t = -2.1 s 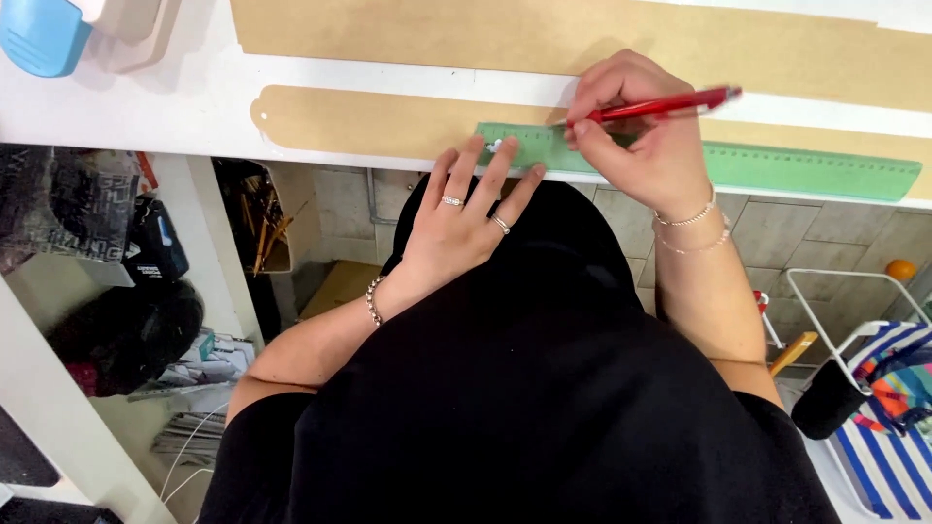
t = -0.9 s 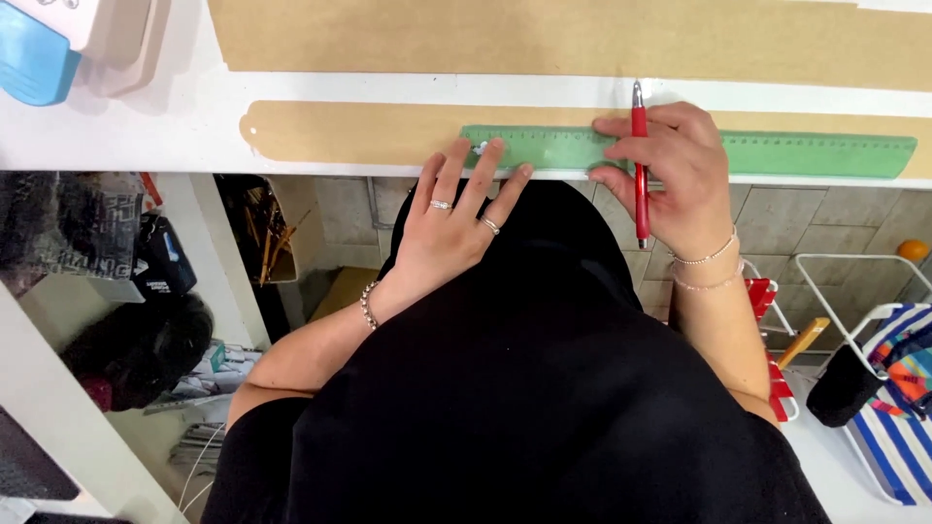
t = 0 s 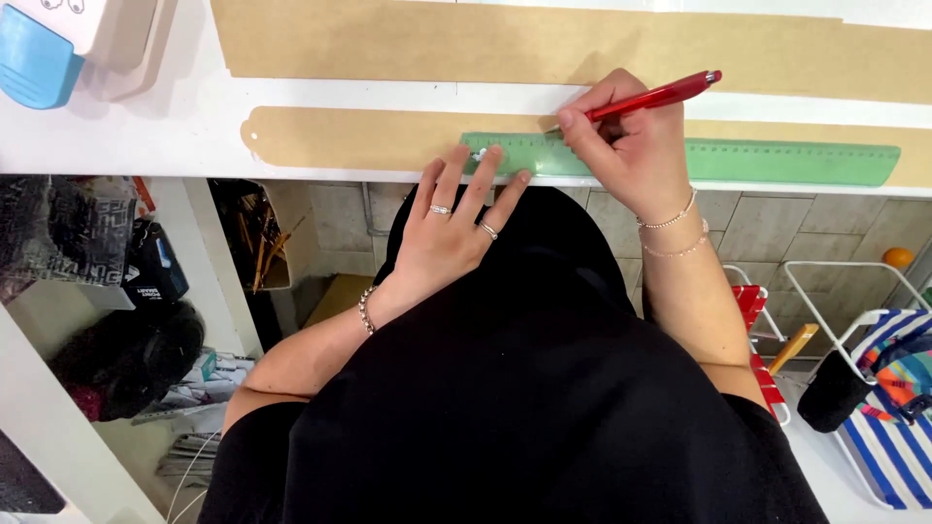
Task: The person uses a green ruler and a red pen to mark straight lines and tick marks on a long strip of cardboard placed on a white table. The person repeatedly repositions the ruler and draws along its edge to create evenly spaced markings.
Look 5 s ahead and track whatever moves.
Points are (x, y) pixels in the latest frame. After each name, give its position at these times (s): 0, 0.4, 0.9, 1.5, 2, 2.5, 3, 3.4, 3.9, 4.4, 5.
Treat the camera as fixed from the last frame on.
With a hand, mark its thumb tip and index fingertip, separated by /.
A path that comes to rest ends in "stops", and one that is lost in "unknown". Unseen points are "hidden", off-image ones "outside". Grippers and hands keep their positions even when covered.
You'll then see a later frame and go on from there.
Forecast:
green plastic ruler: (684, 160) (681, 159) (684, 161) (684, 160) (683, 160) (685, 162) (682, 161) (680, 162) (687, 159) (773, 165) (751, 173)
red pen: (638, 102) (631, 104) (629, 106) (640, 100) (633, 105) (641, 101) (632, 105) (629, 108) (692, 166) (782, 188) (675, 116)
left hand: (494, 190)/(527, 171) (496, 192)/(525, 171) (496, 195)/(525, 170) (499, 193)/(526, 171) (497, 195)/(526, 170) (498, 193)/(527, 171) (499, 194)/(525, 171) (500, 195)/(526, 171) (497, 191)/(528, 172) (554, 192)/(596, 173) (560, 205)/(588, 178)
right hand: (562, 109)/(570, 116) (557, 114)/(564, 120) (555, 115)/(565, 123) (562, 109)/(572, 112) (559, 111)/(568, 113) (564, 106)/(574, 112) (556, 113)/(565, 119) (556, 115)/(563, 122) (632, 176)/(656, 142) (719, 177)/(756, 166) (594, 128)/(594, 124)

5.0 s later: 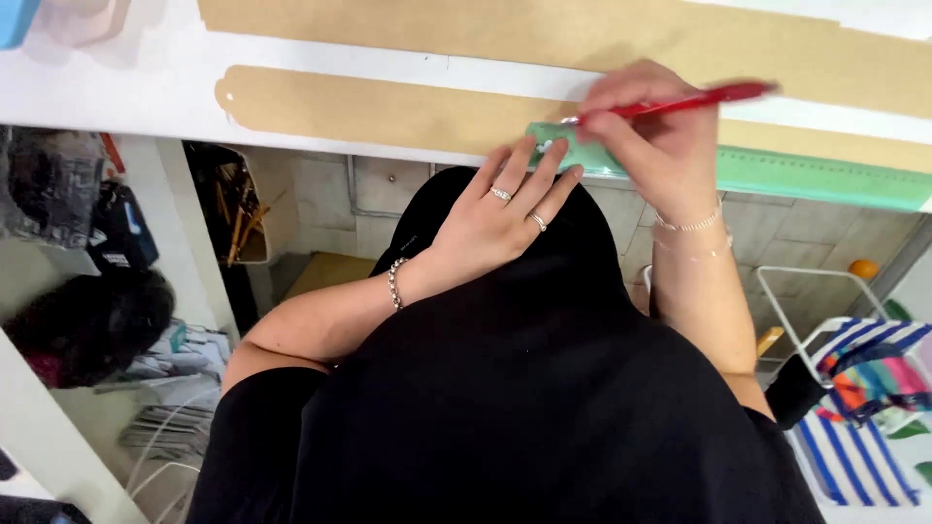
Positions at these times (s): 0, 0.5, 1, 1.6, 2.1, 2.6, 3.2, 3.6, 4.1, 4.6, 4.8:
green plastic ruler: (740, 169) (722, 166) (716, 170) (717, 170) (719, 171) (738, 176) (762, 163) (761, 159) (756, 157) (771, 157) (769, 157)
red pen: (670, 105) (629, 105) (628, 105) (635, 99) (632, 102) (663, 95) (810, 205) (816, 201) stops
left hand: (548, 190)/(578, 164) (552, 185)/(574, 164) (555, 189)/(573, 165) (555, 190)/(573, 165) (553, 190)/(574, 165) (555, 190)/(578, 166) (574, 207)/(593, 166) (583, 213)/(596, 164) (583, 212)/(596, 163) (585, 211)/(601, 164) (585, 212)/(604, 162)
right hand: (588, 111)/(588, 108) (553, 109)/(563, 116) (552, 109)/(562, 118) (556, 94)/(568, 101) (556, 95)/(564, 101) (583, 89)/(600, 95) (754, 189)/(796, 168) (766, 181)/(798, 164) (765, 179)/(797, 165) (772, 178)/(799, 161) (773, 179)/(797, 162)

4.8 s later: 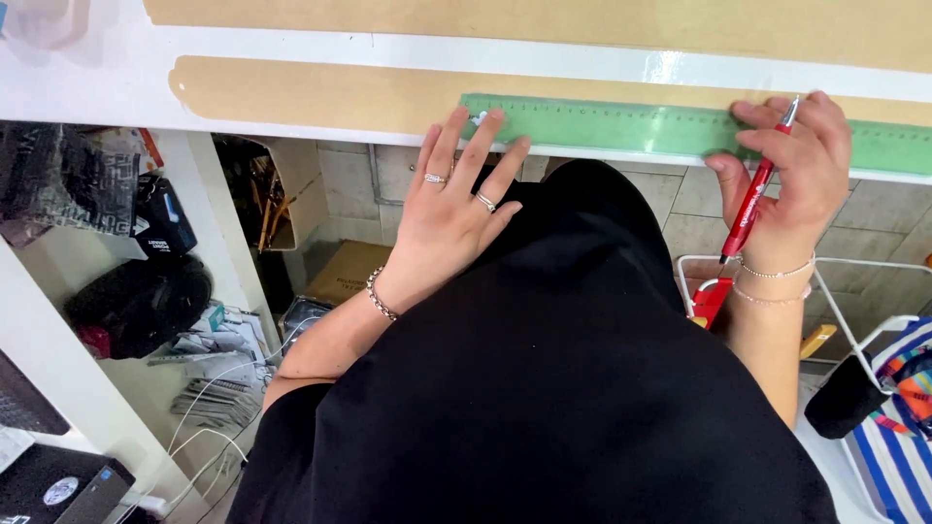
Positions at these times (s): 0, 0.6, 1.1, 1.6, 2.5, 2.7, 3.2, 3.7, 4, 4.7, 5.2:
green plastic ruler: (703, 134) (705, 134) (703, 137) (689, 138) stops
red pen: (760, 179) (760, 183) (769, 185) (639, 79) (635, 72) (635, 71) (644, 67) stops
left hand: (521, 197)/(527, 144) (517, 196)/(527, 144) (516, 197)/(525, 146) (516, 196)/(518, 147) (513, 192)/(516, 147) (511, 190)/(516, 149) (512, 191)/(517, 148) (507, 176)/(515, 147) stops
right hand: (713, 158)/(743, 139) (714, 157)/(743, 138) (742, 172)/(746, 117) (556, 92)/(560, 86) (564, 94)/(557, 92) (564, 96)/(557, 93) (565, 85)/(562, 85) (564, 87)/(561, 84) (565, 87)/(558, 85) (566, 77)/(564, 75) (565, 79)/(563, 77)

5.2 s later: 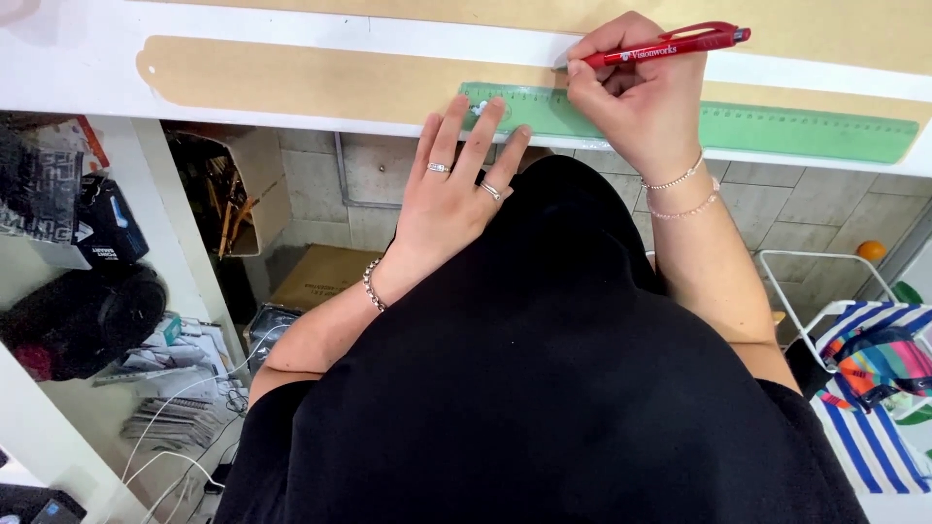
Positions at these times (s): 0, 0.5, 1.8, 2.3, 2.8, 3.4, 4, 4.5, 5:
green plastic ruler: (693, 124) (694, 124) (690, 123) (691, 124) (697, 120) (764, 122) (787, 122) stops
red pen: (652, 49) (660, 47) (654, 52) (652, 55) (755, 123) (827, 164) (855, 165) stops
left hand: (511, 159)/(526, 130) (511, 158)/(525, 132) (504, 152)/(525, 129) (508, 155)/(524, 129) (507, 152)/(528, 129) (540, 144)/(592, 129) (571, 146)/(619, 127) stops
right hand: (575, 63)/(574, 60) (580, 66)/(578, 65) (577, 60)/(577, 59) (576, 63)/(576, 60) (712, 72)/(693, 72) (753, 143)/(797, 127) (781, 143)/(830, 127) stops

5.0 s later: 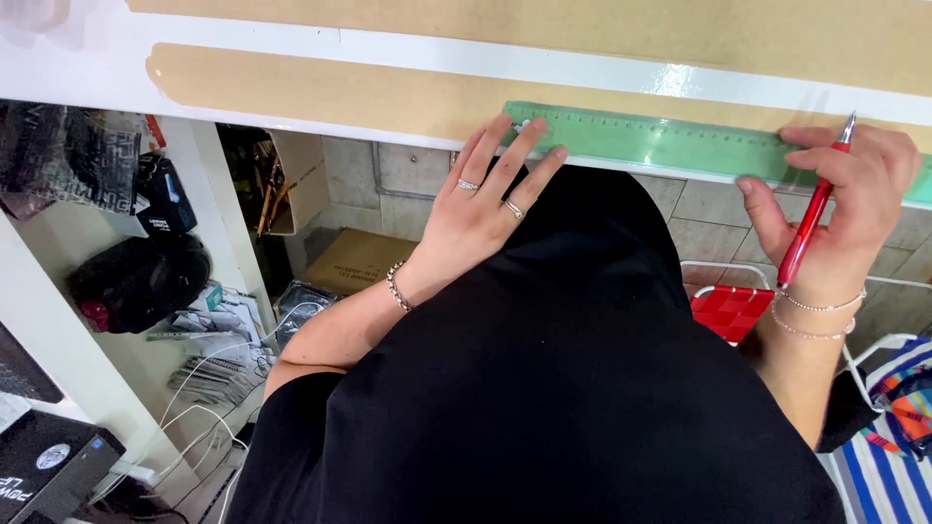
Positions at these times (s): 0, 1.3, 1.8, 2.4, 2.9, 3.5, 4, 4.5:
green plastic ruler: (734, 153) (757, 155) (761, 155) (739, 171) (725, 170) stops
red pen: (817, 204) (819, 203) (818, 204) (688, 131) (692, 106) (688, 111) (691, 111) (695, 107)
left hand: (525, 166)/(562, 148) (558, 168)/(567, 149) (528, 162)/(580, 144) (527, 169)/(569, 144) stops
right hand: (740, 174)/(795, 161) (750, 171)/(793, 160) (759, 173)/(794, 155) (609, 110)/(611, 102) (611, 114)/(606, 111) (611, 116)/(606, 113) (613, 115)/(605, 111) (613, 106)/(611, 103)

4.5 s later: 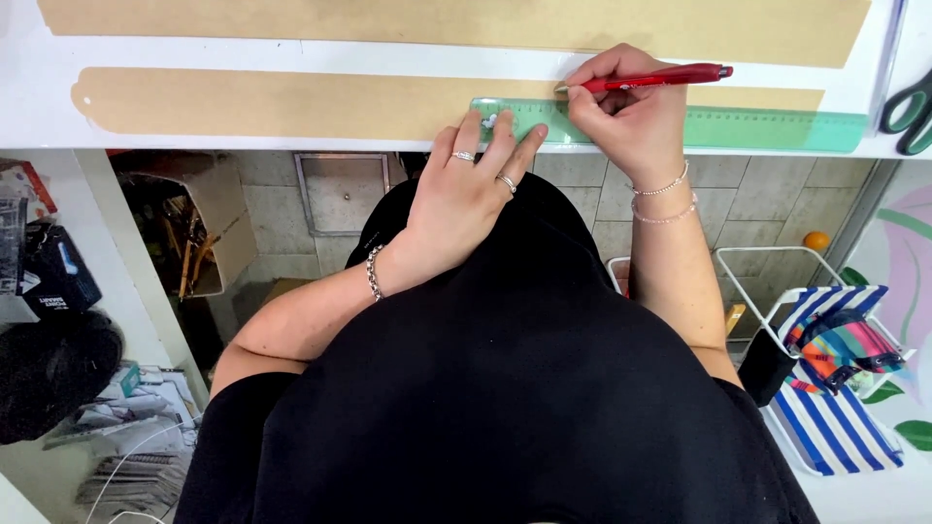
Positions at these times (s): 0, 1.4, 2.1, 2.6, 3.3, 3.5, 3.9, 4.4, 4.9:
green plastic ruler: (676, 127) (680, 127) (677, 129) (687, 124) (766, 116) (778, 113) stops
red pen: (645, 79) (649, 72) (645, 74) (705, 83) (810, 148) (829, 148) stops
left hand: (502, 161)/(539, 125) (506, 160)/(542, 125) (506, 158)/(541, 125) (508, 160)/(543, 125) (576, 145)/(608, 120) (579, 149)/(625, 126) (585, 152)/(623, 128) stops
right hand: (574, 88)/(572, 85) (577, 78)/(577, 76) (575, 79)/(575, 76) (638, 63)/(635, 65) (739, 143)/(777, 109) (760, 140)/(801, 108) stops

